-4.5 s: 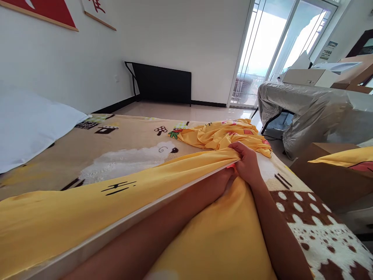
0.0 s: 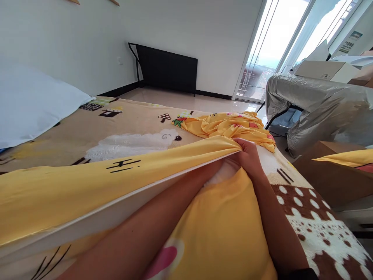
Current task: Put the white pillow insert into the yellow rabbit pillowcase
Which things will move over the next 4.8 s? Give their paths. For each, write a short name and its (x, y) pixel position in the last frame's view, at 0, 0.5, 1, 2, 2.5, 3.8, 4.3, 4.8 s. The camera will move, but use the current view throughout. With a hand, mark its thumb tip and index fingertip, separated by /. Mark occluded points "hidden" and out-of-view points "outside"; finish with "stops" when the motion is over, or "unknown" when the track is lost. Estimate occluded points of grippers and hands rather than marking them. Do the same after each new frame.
yellow rabbit pillowcase: (175, 218) (173, 219) (170, 214) (160, 209) (140, 198) hidden hidden (41, 211)
white pillow insert: hidden hidden (124, 216) (108, 229) (117, 236) hidden hidden hidden
right hand: (232, 153)/(223, 144) (229, 151)/(223, 146) (232, 156)/(227, 152) (240, 140)/(234, 146) (236, 144)/(234, 145) unknown

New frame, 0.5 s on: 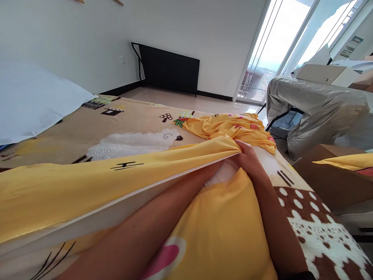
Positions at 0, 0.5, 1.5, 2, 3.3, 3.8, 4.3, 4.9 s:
yellow rabbit pillowcase: (175, 218) (171, 213) (162, 208) (142, 197) hidden hidden (55, 205) (120, 207)
white pillow insert: hidden (126, 214) (110, 227) (119, 233) hidden hidden hidden hidden
right hand: (231, 152)/(225, 147) (234, 157)/(229, 153) (242, 142)/(236, 147) (237, 145)/(235, 146) unknown

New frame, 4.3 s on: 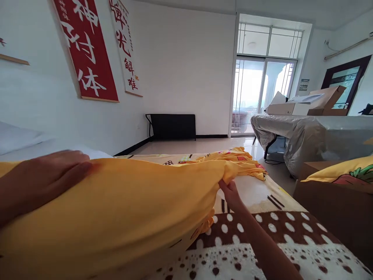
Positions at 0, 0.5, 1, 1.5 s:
yellow rabbit pillowcase: (117, 214) (138, 218) (138, 207) (134, 208)
left hand: (107, 159)/(98, 170) (223, 170)/(218, 170) (202, 124)/(188, 129) (212, 124)/(190, 129)
right hand: (218, 175)/(213, 177) (217, 184)/(210, 180) (207, 205)/(207, 212) (211, 205)/(206, 205)

